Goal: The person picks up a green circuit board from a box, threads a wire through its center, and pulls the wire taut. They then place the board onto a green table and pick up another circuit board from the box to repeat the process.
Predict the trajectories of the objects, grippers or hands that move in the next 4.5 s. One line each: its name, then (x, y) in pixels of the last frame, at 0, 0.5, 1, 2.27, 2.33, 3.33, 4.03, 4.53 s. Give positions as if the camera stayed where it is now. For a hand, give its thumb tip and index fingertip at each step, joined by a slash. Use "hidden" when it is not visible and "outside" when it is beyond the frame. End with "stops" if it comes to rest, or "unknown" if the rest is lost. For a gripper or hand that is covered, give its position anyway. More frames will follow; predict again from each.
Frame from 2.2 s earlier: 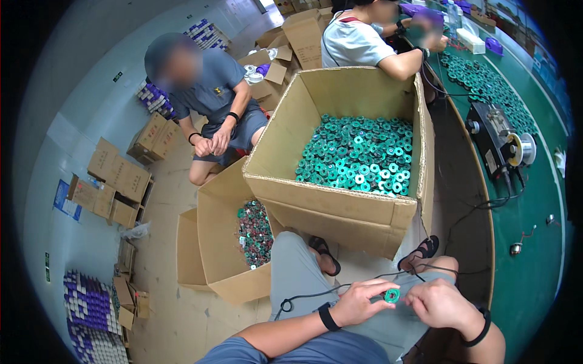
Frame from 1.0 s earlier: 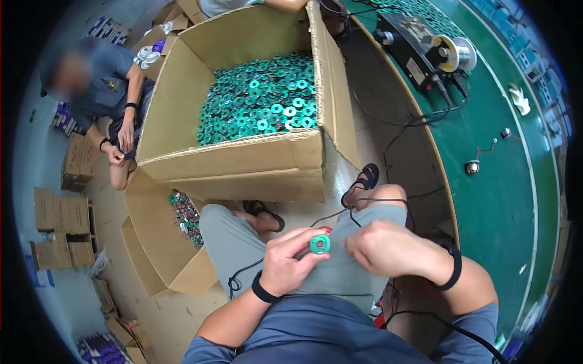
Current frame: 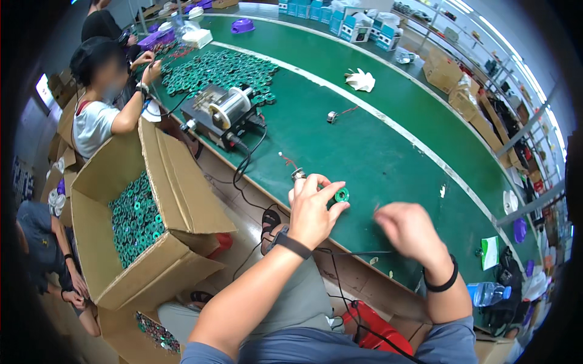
green ring circuit board: (299, 175) (299, 178) (260, 256) (203, 311) (209, 308) (239, 289) stops
thin red and black wire: (376, 210) (410, 178) (410, 184) stops
thin red and black wire: (288, 161) hidden hidden (236, 301) (245, 300) (254, 286) stops
left hand: (342, 208)/(339, 187) (306, 183)/(292, 168) (261, 261)/(262, 243) (218, 316)/(204, 299) (224, 312)/(211, 293) (251, 299)/(242, 282) stops
right hand: (382, 223)/(379, 220) (416, 195)/(423, 179) (312, 263)/(308, 257) (224, 315)/(229, 317) (240, 308)/(246, 310) (264, 283)/(269, 282) (261, 284)/(257, 279) (262, 284)/(259, 278)

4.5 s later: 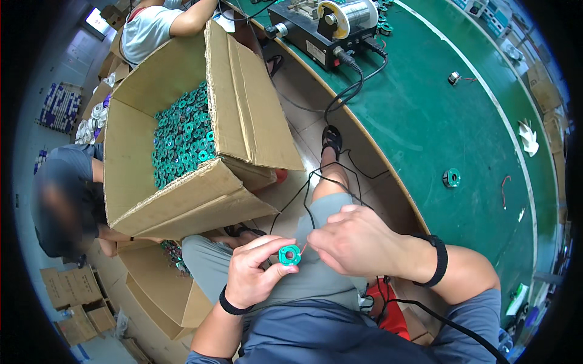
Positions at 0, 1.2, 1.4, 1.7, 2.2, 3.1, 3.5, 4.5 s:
thin red and black wire: (304, 248) (304, 247) (299, 251) (300, 254) (301, 260) (302, 254) (304, 252) (303, 260)
right hand: (321, 253)/(322, 245) (324, 253)/(324, 245) (318, 260)/(321, 250) (318, 265)/(324, 259) (319, 261)/(326, 257) (320, 267)/(325, 262) (322, 268)/(327, 263) (316, 276)/(320, 272)

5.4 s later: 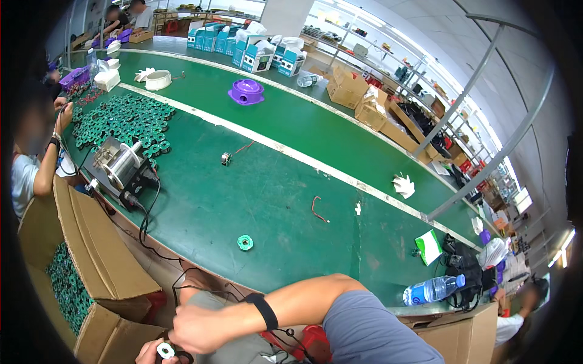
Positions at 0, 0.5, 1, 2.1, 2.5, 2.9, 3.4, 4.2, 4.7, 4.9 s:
green ring circuit board: (166, 350) (162, 354) (176, 353) (175, 355) (172, 355) (174, 356) (176, 354) (173, 353) (182, 355) (179, 352)
left hand: (168, 353)/(163, 342) (165, 355)/(160, 346) (188, 359)/(172, 343) (187, 360)/(170, 343) (186, 360)/(168, 344) (185, 360)/(167, 345) (188, 359)/(169, 343) (186, 358)/(166, 342) (193, 359)/(174, 344) (192, 359)/(174, 344)
right hand: (183, 344)/(188, 339) (185, 355)/(185, 349) (199, 351)/(197, 348) (199, 349)/(193, 348) (197, 345)/(192, 346) (184, 344)/(191, 351) (181, 338)/(187, 343) (182, 340)/(188, 342) (190, 357)/(196, 357) (188, 353)/(195, 353)

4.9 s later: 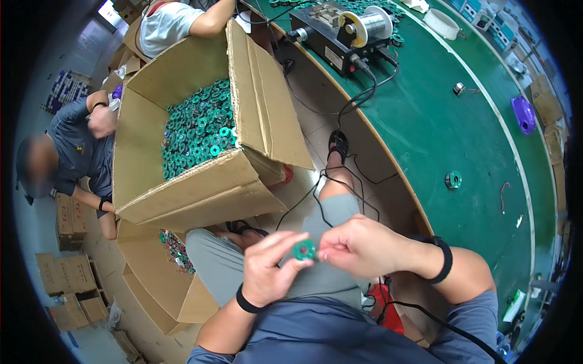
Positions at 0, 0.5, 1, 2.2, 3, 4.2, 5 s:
green ring circuit board: (304, 250) (305, 251) (305, 248) (250, 263) (191, 251) (434, 175) hidden
thin red and black wire: (318, 256) (319, 244) (320, 242) (265, 257) (216, 275) (477, 238) (473, 226)
left hand: (311, 264)/(308, 239) (312, 261)/(308, 235) (313, 260)/(307, 233) (259, 276)/(250, 248) (198, 263)/(189, 236) (435, 192)/(447, 155) (223, 120)/(221, 73)
right hand: (322, 260)/(328, 263) (330, 243)/(333, 246) (332, 239)/(331, 241) (288, 275)/(278, 272) (244, 288)/(231, 289) (476, 243)/(470, 242) (479, 228)/(472, 228)

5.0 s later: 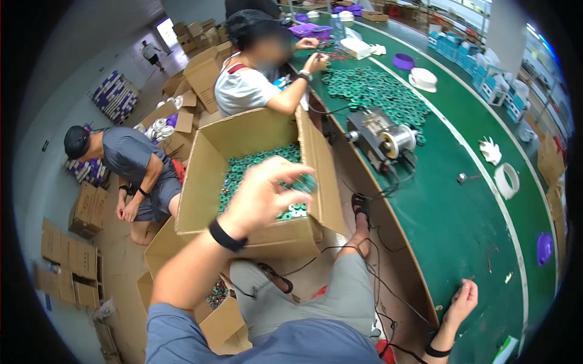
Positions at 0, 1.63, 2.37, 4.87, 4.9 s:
left hand: (308, 201)/(310, 172) (187, 142)/(193, 138) (155, 271)/(151, 262) (127, 261)/(131, 260) (125, 256)/(129, 255)
right hand: (467, 283)/(462, 283) (469, 273)/(466, 277) (455, 245)/(458, 229) (364, 265)/(362, 247) (380, 269)/(378, 253)

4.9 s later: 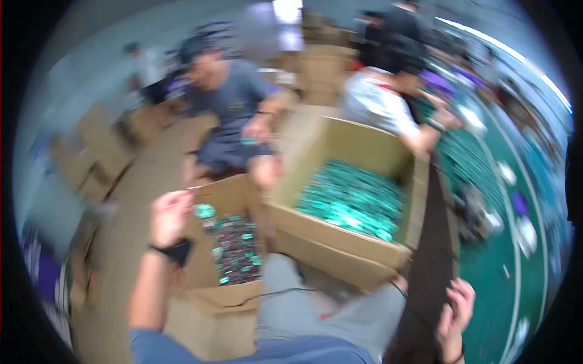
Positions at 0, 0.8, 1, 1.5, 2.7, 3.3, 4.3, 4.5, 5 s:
tangled bunch of wired green circuit boards: (207, 217) (492, 299) (481, 296) stops
green circuit board with red wire: hidden hidden (489, 298) (484, 300) (291, 266) (302, 267) stops
left hand: (188, 195)/(191, 196) (500, 278)/(498, 278) (487, 286)/(486, 280) (419, 294)/(429, 271) (288, 269)/(294, 256) (301, 274)/(306, 253) (309, 281)/(311, 260) (305, 276)/(305, 256) (305, 277)/(307, 259)
right hand: (445, 306)/(449, 293) (490, 338)/(496, 331) (489, 334)/(495, 327) (480, 303)/(490, 292) (383, 241)/(364, 236) (332, 269)/(337, 249) (322, 270)/(321, 276) (324, 268)/(322, 274) (328, 263)/(327, 268)

